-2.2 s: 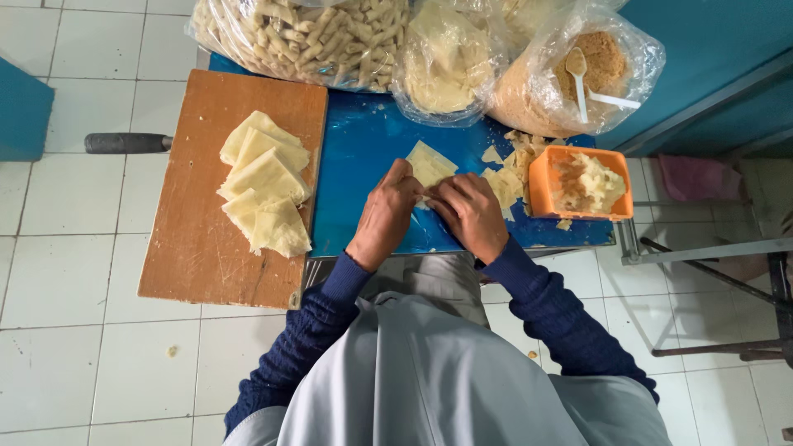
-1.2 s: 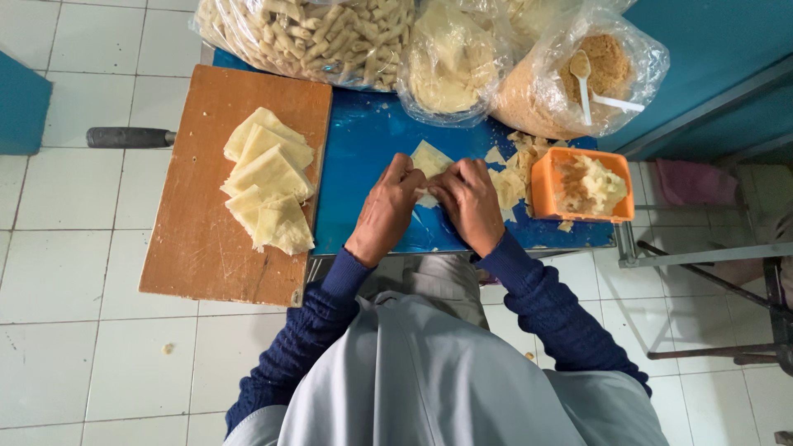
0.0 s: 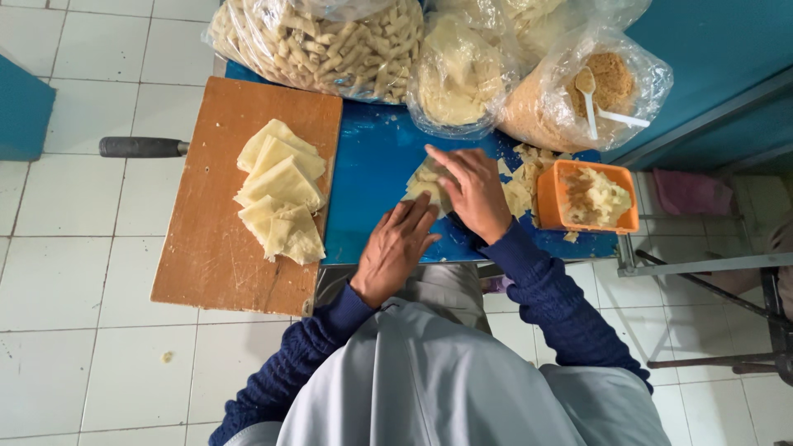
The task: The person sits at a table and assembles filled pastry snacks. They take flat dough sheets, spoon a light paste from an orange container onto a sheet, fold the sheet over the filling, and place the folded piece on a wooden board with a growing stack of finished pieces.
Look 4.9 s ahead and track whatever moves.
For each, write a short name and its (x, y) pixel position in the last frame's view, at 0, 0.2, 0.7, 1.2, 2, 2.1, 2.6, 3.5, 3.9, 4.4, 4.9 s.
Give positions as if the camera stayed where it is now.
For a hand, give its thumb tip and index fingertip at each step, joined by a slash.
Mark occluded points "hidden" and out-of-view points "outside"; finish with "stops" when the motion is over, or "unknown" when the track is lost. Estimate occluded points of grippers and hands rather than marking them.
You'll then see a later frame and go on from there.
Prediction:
white plastic spoon: (589, 102) (589, 102) (589, 102) (577, 96) (591, 100) (585, 116) (589, 118) (590, 125) stops
torn dough scrap: hidden hidden (492, 215) (492, 215) (492, 215) (492, 215) (492, 215) (476, 221) (459, 227) (441, 229) (420, 202)
left hand: (437, 239)/(436, 210) (444, 240)/(444, 210) (440, 240)/(445, 211) (433, 240)/(440, 211) (431, 239)/(438, 212) (429, 238)/(437, 213) (406, 212)/(396, 195) (450, 222)/(447, 220) (442, 239)/(436, 236) (439, 229)/(425, 222) (380, 218)/(391, 200)
right hand: (444, 182)/(427, 146) (441, 152)/(435, 119) (621, 57)/(622, 49) (580, 121)/(594, 122) (602, 117)/(608, 120) (598, 131)/(601, 129) (607, 134)/(604, 125) (504, 225)/(492, 195) (460, 228)/(467, 220) (448, 212)/(454, 210) (425, 210)/(434, 191)

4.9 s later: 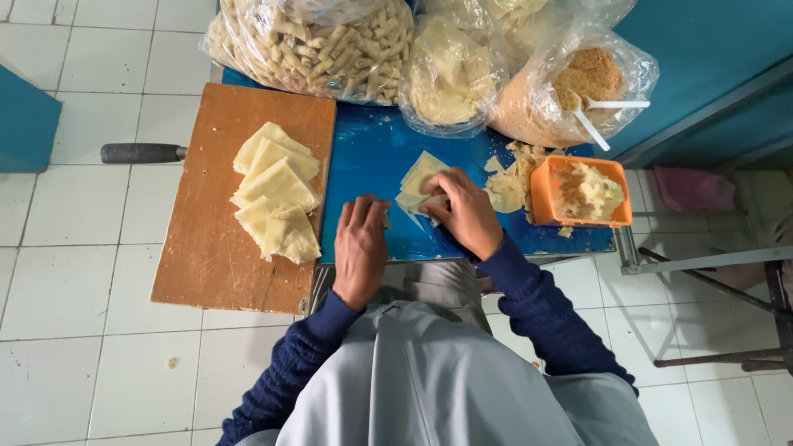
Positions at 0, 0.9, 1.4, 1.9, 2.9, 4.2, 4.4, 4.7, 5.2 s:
white plastic spoon: (585, 121) (581, 121) (595, 111) (457, 193) (594, 121) (588, 106) stops
left hand: (378, 219)/(388, 200) (407, 210)/(419, 195) (410, 206)/(393, 193) (406, 203)/(399, 196) (410, 205)/(406, 199) (413, 201)/(414, 185) (413, 198)/(417, 184) (421, 214)/(419, 186) (424, 207)/(424, 199)
right hand: (423, 210)/(431, 191) (588, 133)/(602, 123) (619, 129)/(615, 120) (483, 201)/(481, 195) (619, 147)/(619, 145) (457, 197)/(463, 186) (450, 198)/(452, 184) (453, 210)/(446, 194) (443, 194)/(445, 189)

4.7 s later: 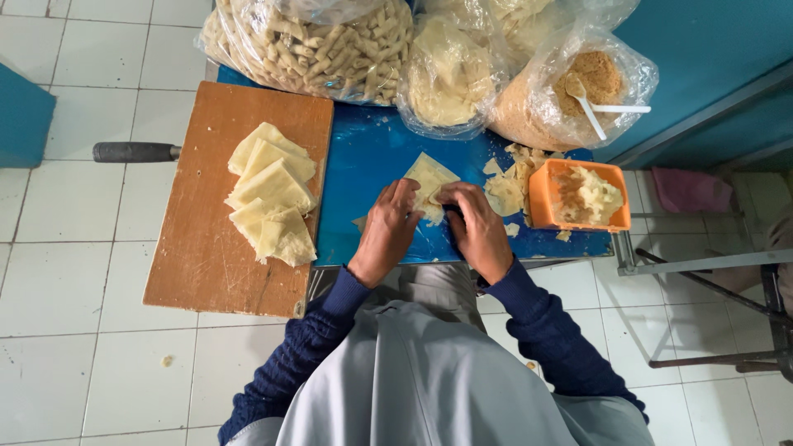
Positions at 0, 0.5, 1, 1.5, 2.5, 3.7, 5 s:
thin dough wrapper: (430, 185) (428, 179) (431, 178) (429, 175) (427, 175) (421, 165) hidden
left hand: (419, 215)/(417, 187) (422, 208)/(421, 200) (412, 200)/(419, 196) (415, 187)/(415, 187) (419, 185)/(415, 186) (422, 217)/(425, 194) (401, 172)/(402, 161)
right hand: (451, 211)/(444, 195) (441, 194)/(443, 190) (435, 202)/(436, 194) (433, 200)/(433, 188) (431, 195)/(432, 182) (426, 163)/(413, 139) (592, 130)/(594, 126)

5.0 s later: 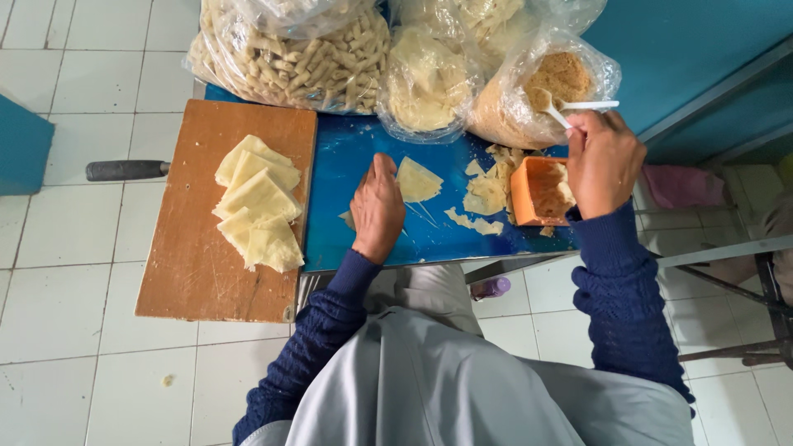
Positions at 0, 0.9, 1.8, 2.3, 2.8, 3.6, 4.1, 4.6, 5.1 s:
white plastic spoon: (555, 114) (463, 206) (474, 218) (547, 115) stops
thin dough wrapper: (418, 181) (408, 229) (414, 230) (414, 230) (414, 231) (407, 227) (411, 229) (413, 226) (412, 223)
left hand: (390, 179)/(389, 168) (380, 234)/(375, 211) (386, 233)/(387, 215) (387, 244)/(396, 218) (387, 245)/(396, 218) (386, 239)/(392, 220) (398, 239)/(396, 212) (404, 243)/(404, 235) (397, 235)/(402, 231)
right hand: (572, 128)/(574, 125) (495, 222)/(487, 212) (510, 241)/(507, 231) (529, 158)/(522, 147) (439, 245)/(441, 234) (420, 237)/(394, 223) (438, 246)/(421, 218) (428, 235)/(430, 232) (419, 238)/(416, 230)

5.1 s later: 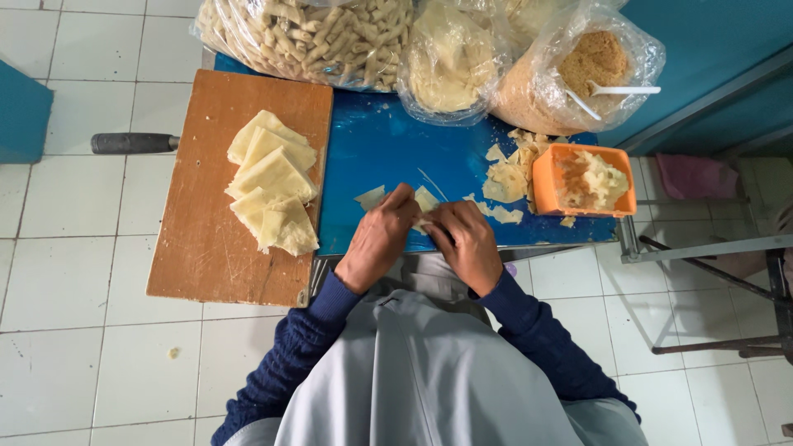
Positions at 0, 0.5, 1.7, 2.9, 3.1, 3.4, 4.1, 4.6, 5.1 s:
thin dough wrapper: (425, 207) (426, 207) (423, 190) hidden hidden hidden hidden hidden hidden
left hand: (408, 219)/(414, 215) (420, 217)/(416, 212) (418, 239)/(423, 213) (428, 238)/(428, 226) (430, 240)/(427, 223) (431, 242)/(428, 222) (427, 244)/(427, 222) (425, 245)/(425, 224) (414, 236)/(416, 219)
right hand: (430, 223)/(429, 215) (431, 215)/(430, 211) (450, 198)/(431, 169) (550, 221)/(566, 203) (544, 212)/(559, 201) (545, 217)/(564, 205) (497, 223)/(479, 202) (506, 186)/(493, 171) (613, 99)/(618, 94)

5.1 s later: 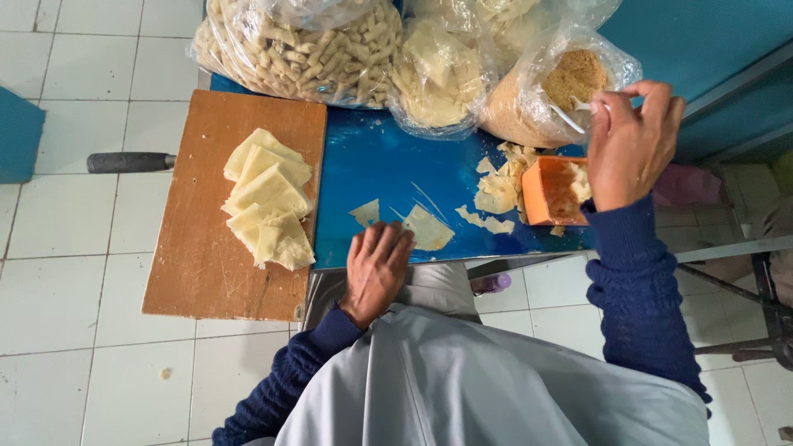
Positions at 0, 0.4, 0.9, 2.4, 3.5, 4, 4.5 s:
white plastic spoon: (564, 115) (562, 121) (575, 126) (448, 229) (602, 78) (573, 104) (573, 104)
left hand: (409, 248)/(411, 231) (408, 239)/(396, 231) (401, 235)/(392, 229) (401, 236)/(396, 213) (415, 248)/(414, 227) stops
right hand: (597, 112)/(601, 107) (566, 132)/(570, 120) (584, 145)/(589, 132) (468, 229)/(464, 223) (635, 83)/(634, 75) (447, 256)/(455, 233) (426, 253)/(436, 217)

